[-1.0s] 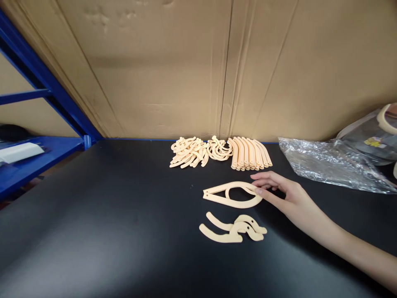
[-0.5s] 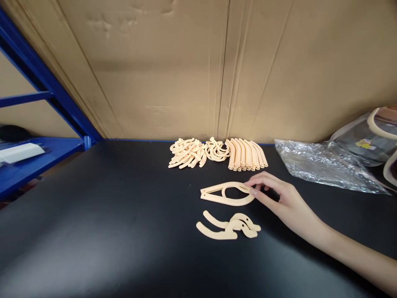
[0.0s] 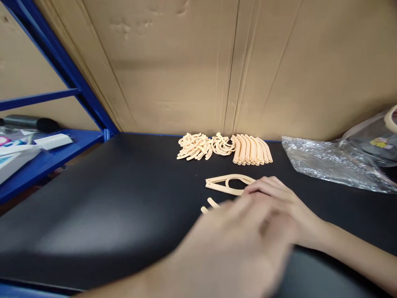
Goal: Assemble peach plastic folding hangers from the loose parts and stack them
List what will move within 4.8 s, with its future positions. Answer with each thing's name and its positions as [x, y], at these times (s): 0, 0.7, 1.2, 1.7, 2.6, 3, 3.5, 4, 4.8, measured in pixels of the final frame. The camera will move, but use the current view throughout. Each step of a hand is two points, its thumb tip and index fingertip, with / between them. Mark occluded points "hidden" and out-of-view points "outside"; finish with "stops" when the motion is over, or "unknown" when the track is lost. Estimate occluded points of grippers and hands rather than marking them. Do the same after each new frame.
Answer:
peach folding hanger body with hook: [231, 184] [231, 184] [231, 184] [231, 187] [247, 183] [251, 178] [257, 174] [258, 178] [259, 178]
peach notched hanger extension piece: [214, 204] [237, 205] [231, 192] [209, 185] [198, 175] [207, 179] [210, 177] [208, 186] [207, 182]
left hand: [256, 214]/[268, 210] [230, 218]/[243, 208] [216, 195]/[231, 191] [220, 189]/[205, 184] [219, 179]/[206, 185] [213, 180]/[205, 190] [210, 180]/[211, 184] [220, 195]/[201, 194] [219, 190]/[200, 189]
right hand: [247, 225]/[242, 205] [246, 211]/[245, 210] [249, 196]/[243, 190] [246, 198]/[244, 196] [248, 197]/[248, 196] [250, 198]/[249, 198] [249, 191]/[253, 191] stops

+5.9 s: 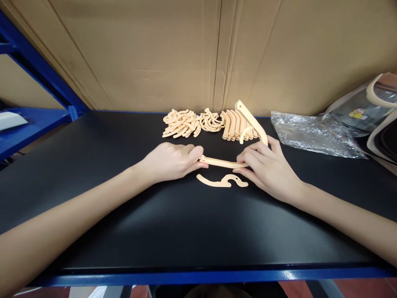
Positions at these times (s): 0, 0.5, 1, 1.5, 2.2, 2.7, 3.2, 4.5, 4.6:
peach notched hanger extension piece: hidden hidden hidden hidden hidden [167, 159] [197, 152] [195, 166] [194, 165]
left hand: [207, 165]/[189, 160] [206, 167]/[186, 163] [205, 167]/[186, 164] [205, 167]/[187, 163] [203, 166]/[187, 162] [204, 172]/[184, 170] [198, 157]/[191, 157] [209, 172]/[189, 167] [208, 173]/[187, 167]

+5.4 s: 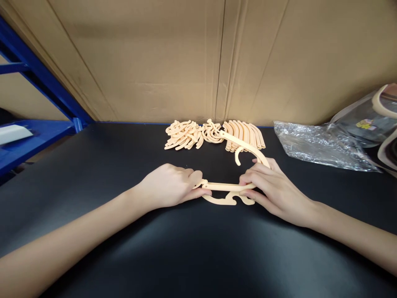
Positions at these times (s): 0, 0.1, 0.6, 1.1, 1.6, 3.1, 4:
peach folding hanger body with hook: [241, 167] [240, 168] [235, 175] [259, 164] [259, 171] [229, 177] [223, 178]
peach notched hanger extension piece: [198, 184] [198, 184] [197, 191] [173, 143] [199, 141] hidden [192, 156]
left hand: [211, 192]/[188, 186] [211, 192]/[188, 185] [212, 191]/[188, 188] [194, 170]/[203, 169] [190, 171]/[200, 173] [189, 172]/[201, 173] [189, 167]/[194, 167]
right hand: [244, 191]/[244, 190] [244, 192]/[244, 191] [243, 193]/[241, 195] [253, 179]/[248, 166] [258, 180]/[256, 162] [252, 180]/[238, 173] [247, 185]/[240, 182]

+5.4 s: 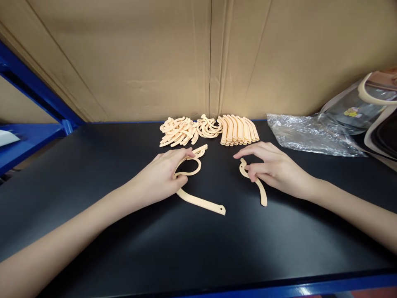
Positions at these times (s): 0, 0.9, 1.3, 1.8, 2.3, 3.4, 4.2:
peach folding hanger body with hook: [185, 182] [187, 169] stops
peach notched hanger extension piece: [256, 180] [242, 177] [246, 169] [236, 179] [236, 187] [234, 180] [234, 180]
left hand: [182, 175]/[195, 157] [212, 196]/[209, 197] [213, 190]/[213, 187] [216, 190]/[225, 177] [217, 191]/[223, 185] [218, 190]/[224, 177] [217, 189]/[226, 181]
right hand: [252, 170]/[255, 180] [239, 183]/[239, 181] [245, 174]/[244, 174] [239, 186]/[228, 183] [239, 195]/[228, 187] [240, 182]/[239, 192] [240, 182]/[241, 196]

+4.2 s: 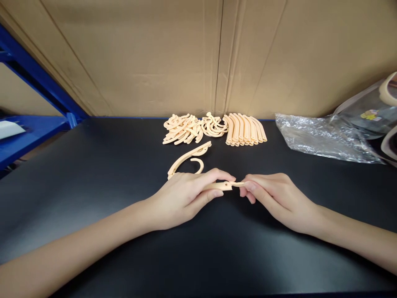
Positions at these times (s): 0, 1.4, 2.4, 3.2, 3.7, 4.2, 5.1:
peach folding hanger body with hook: [189, 168] [197, 172] [199, 174] [195, 183] [199, 189] [202, 186] [228, 197]
peach notched hanger extension piece: [197, 151] [207, 157] [210, 159] [209, 153] [202, 149] [197, 145] [231, 175]
peach notched hanger extension piece: [241, 184] [241, 199] [245, 208] [239, 181] [222, 191] [219, 187] [215, 180]
left hand: [222, 193]/[231, 184] [227, 200]/[232, 196] [227, 203]/[233, 200] [205, 176]/[212, 162] [207, 172]/[208, 161] [185, 164]/[202, 158] [206, 189]/[226, 172]
right hand: [247, 186]/[247, 200] [245, 206]/[249, 205] [242, 215]/[247, 203] [245, 205]/[239, 202] [233, 230]/[225, 202] [248, 202]/[230, 198] [245, 185]/[239, 174]

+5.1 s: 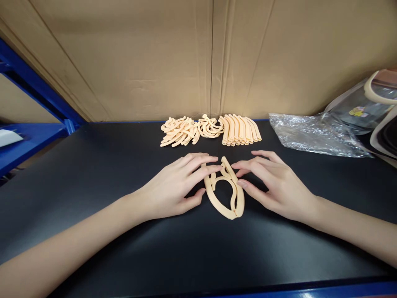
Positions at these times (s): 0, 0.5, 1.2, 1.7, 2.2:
peach folding hanger body with hook: [225, 195] [219, 189] [170, 162] [171, 160] [180, 163]
peach notched hanger extension piece: [227, 173] [205, 175] [154, 154] [156, 153] hidden
peach notched hanger extension piece: [212, 179] [197, 192] [154, 167] [156, 165] hidden
left hand: [204, 188]/[222, 170] [201, 200]/[214, 168] [157, 171]/[163, 152] [159, 170]/[166, 150] [190, 166]/[188, 155]
right hand: [241, 182]/[235, 172] [238, 199]/[223, 171] [237, 188]/[227, 176] stops

